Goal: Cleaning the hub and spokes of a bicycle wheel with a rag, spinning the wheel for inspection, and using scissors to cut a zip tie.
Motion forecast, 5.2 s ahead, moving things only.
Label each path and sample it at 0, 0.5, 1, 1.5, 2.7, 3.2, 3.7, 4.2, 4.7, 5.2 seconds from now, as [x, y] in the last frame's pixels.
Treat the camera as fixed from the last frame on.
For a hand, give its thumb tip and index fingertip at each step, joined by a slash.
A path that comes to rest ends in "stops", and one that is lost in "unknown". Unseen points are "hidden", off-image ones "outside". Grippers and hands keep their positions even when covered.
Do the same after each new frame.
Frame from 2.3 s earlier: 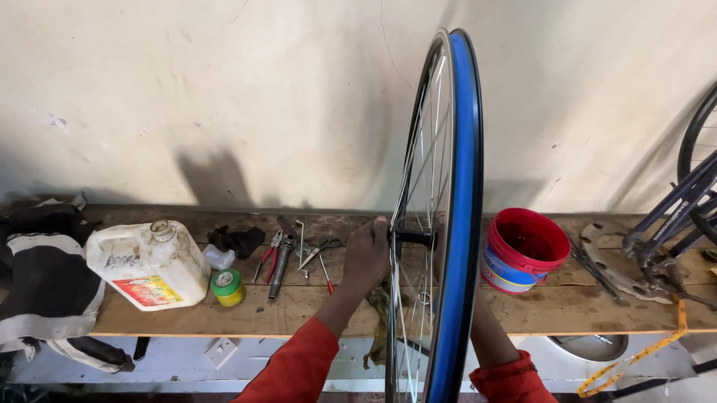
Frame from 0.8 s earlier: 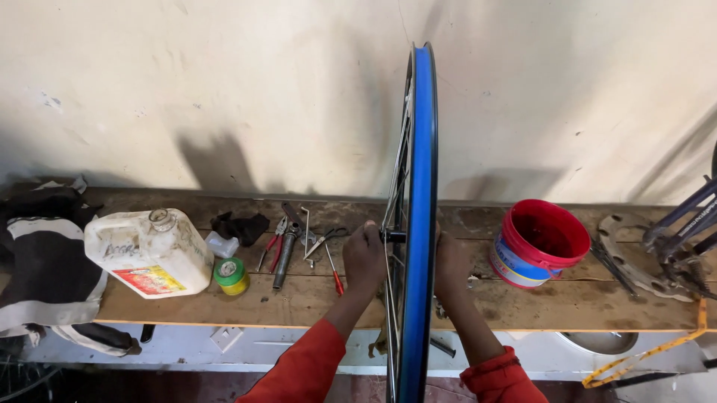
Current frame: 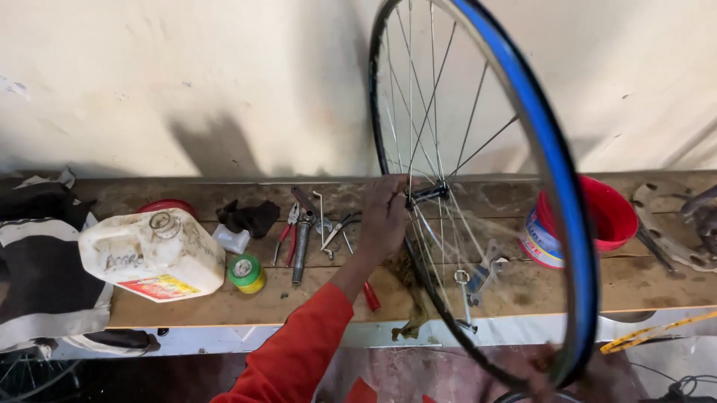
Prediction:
bicycle wheel with blue rim tape: [448, 193] [432, 136] [426, 109] [422, 121] stops
left hand: [397, 190]/[413, 186] [420, 175]/[412, 147] [426, 139]/[415, 115] [399, 169]/[403, 168] [409, 240]/[409, 239] [422, 252]/[422, 251] [385, 255]/[386, 253] [401, 242]/[404, 241] [348, 234]/[349, 231] [323, 234]/[323, 230]
right hand: [555, 353]/[571, 328] [612, 128]/[615, 98] [580, 61]/[581, 34] [446, 238]/[444, 234] [464, 240]/[462, 240] [466, 262]/[469, 273] [415, 257]/[413, 252] [423, 244]/[425, 237] [362, 229]/[363, 221] [327, 230]/[324, 220]

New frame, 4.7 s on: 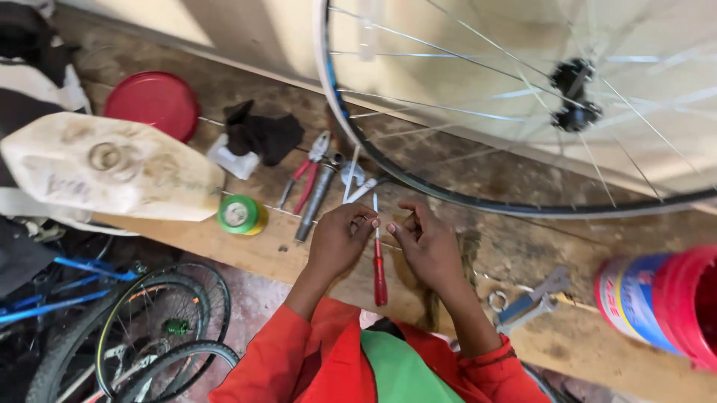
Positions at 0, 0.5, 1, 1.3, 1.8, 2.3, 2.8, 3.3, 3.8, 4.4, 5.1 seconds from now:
black-handled scissors: [365, 188] [359, 193] [359, 197] [364, 192] [432, 232] [493, 245] [501, 277] [531, 268] [538, 288] [631, 217] [628, 208]
left hand: [374, 221]/[377, 215] [343, 204]/[344, 196] [350, 204]/[347, 198] [356, 188]/[353, 184] [442, 213]/[439, 210] [512, 218]/[501, 220] [553, 202]/[534, 217] [535, 202]/[521, 210] [565, 219]/[549, 223] [579, 150]/[567, 117] [585, 129]/[572, 118]
right hand: [395, 225]/[401, 209] [349, 201]/[350, 183] [352, 199]/[353, 193] [366, 187]/[360, 188] [447, 227]/[450, 229] [522, 253]/[516, 243] [545, 259]/[564, 247] [577, 275]/[580, 258] [565, 262]/[531, 251] [649, 170]/[618, 164] [639, 162]/[612, 154]

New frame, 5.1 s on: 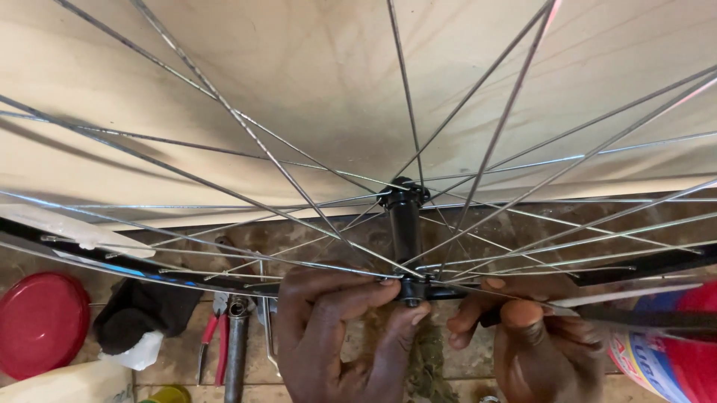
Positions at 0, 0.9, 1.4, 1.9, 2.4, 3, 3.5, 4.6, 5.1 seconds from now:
black-handled scissors: [571, 311] [558, 296] [544, 296] [528, 338] [525, 307] [514, 312] [494, 302] [568, 309] [602, 331]
left hand: [424, 296]/[395, 291] [424, 292]/[397, 295] [419, 291]/[403, 294] [418, 290]/[401, 295] [416, 286]/[408, 302] [416, 282]/[413, 312] [413, 283]/[403, 298] [406, 302]/[392, 295] [414, 304]/[388, 298]
right hand: [524, 322]/[494, 290] [520, 308]/[486, 291] [514, 304]/[475, 279] [494, 314]/[463, 294] [491, 307]/[453, 286] [492, 310]/[440, 341] [479, 299]/[446, 285] [493, 297]/[462, 299] [520, 307]/[492, 327]

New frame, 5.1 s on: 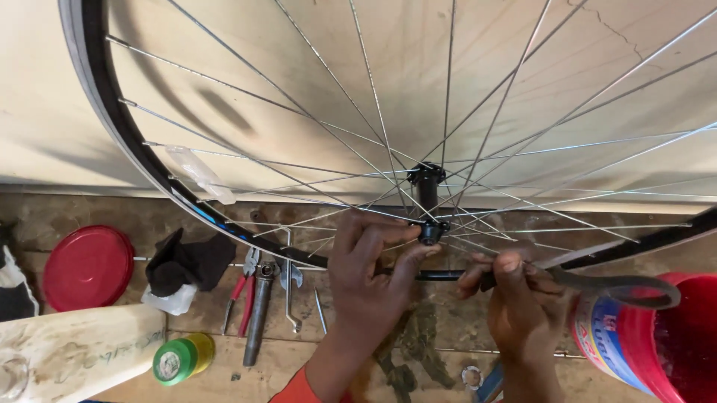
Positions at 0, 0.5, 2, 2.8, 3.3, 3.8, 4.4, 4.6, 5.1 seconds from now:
black-handled scissors: [555, 275] [553, 252] [540, 247] [537, 249] [544, 259] [540, 315] [534, 335] [512, 334] [547, 358]
dirty olive-green rag: [414, 341] [414, 341] [414, 341] [414, 341] [414, 341] [423, 335] [408, 327] [409, 318] [409, 316]
left hand: [430, 240]/[415, 232] [430, 242]/[415, 241] [422, 238]/[418, 230] [422, 238]/[419, 230] [424, 242]/[416, 234] [418, 350]/[400, 328] [404, 333]/[387, 338] [412, 331]/[404, 319] [413, 293]/[409, 302]
right hand: [501, 258]/[481, 276] [499, 241]/[481, 250] [488, 242]/[469, 247] [485, 243]/[468, 250] [507, 255]/[477, 263] [510, 306]/[482, 315] [491, 322]/[467, 332] [465, 322]/[449, 334] [503, 336]/[483, 352]

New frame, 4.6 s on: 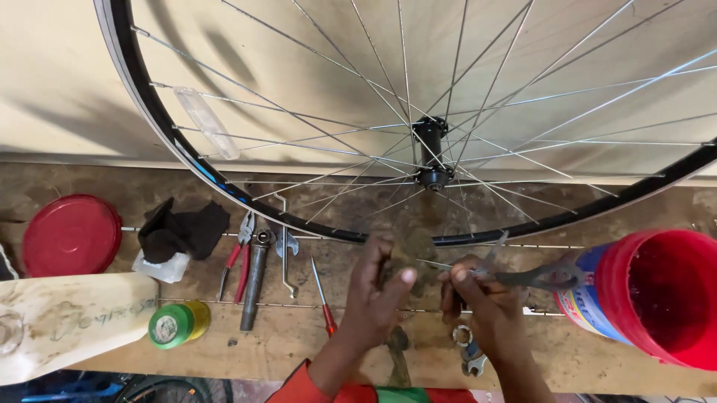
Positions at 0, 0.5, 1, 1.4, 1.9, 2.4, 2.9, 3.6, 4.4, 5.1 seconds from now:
black-handled scissors: [502, 276] [537, 300] [475, 283] [499, 284] [459, 297] [486, 300] [461, 304] [474, 301] [467, 309] [484, 275]
dirty olive-green rag: [408, 263] [406, 268] [413, 289] [350, 254] [412, 273] [361, 267] [402, 290] [401, 285] [402, 291] [337, 260]
left hand: [411, 273]/[402, 265] [410, 245]/[405, 254] [412, 269]/[411, 267] [355, 232]/[353, 236] [405, 266]/[411, 244] [358, 248]/[356, 244] [403, 271]/[398, 271] [408, 268]/[402, 264] [402, 272]/[404, 257] [326, 240]/[319, 252]
right hand: [459, 268]/[443, 281] [493, 280]/[474, 296] [443, 270]/[433, 288] [471, 272]/[459, 287] [429, 274]/[422, 287] [452, 279]/[446, 289] [434, 282]/[431, 305] [444, 276]/[435, 297] [442, 279]/[436, 297] [451, 263]/[436, 278]

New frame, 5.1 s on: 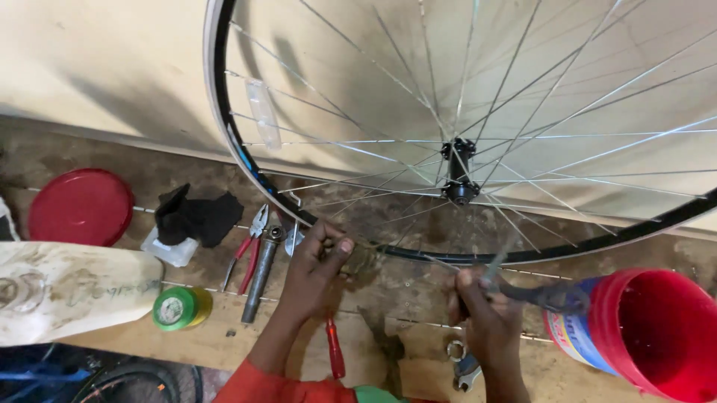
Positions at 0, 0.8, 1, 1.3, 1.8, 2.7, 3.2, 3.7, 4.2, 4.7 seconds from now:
bicycle wheel with blue rim tape: [459, 168] [459, 168] [459, 168] [459, 168] [459, 168] [448, 179] [466, 181] [516, 190] [576, 204] [592, 221]
black-handled scissors: [502, 288] [342, 297] [355, 306] stops
dirty olive-green rag: [358, 262] [317, 251] [366, 283] [378, 279] [410, 281] [454, 247] [445, 240] [455, 247] [463, 255] [431, 279]
left hand: [347, 243]/[339, 253] [309, 238]/[306, 247] [353, 271]/[351, 270] [373, 275]/[356, 285] [353, 261]/[354, 246] [424, 262]/[443, 246] [425, 260]/[443, 245] [344, 301]/[313, 283] [363, 259]/[352, 274] [392, 264]/[369, 290]
right hand: [462, 278]/[445, 291] [351, 314]/[369, 302] [366, 303]/[373, 282] [391, 290]/[402, 280] [411, 279]/[417, 273] [473, 253]/[471, 251] [454, 247]/[451, 241] [456, 251]/[454, 249] [463, 253]/[461, 251] [428, 284]/[428, 273]

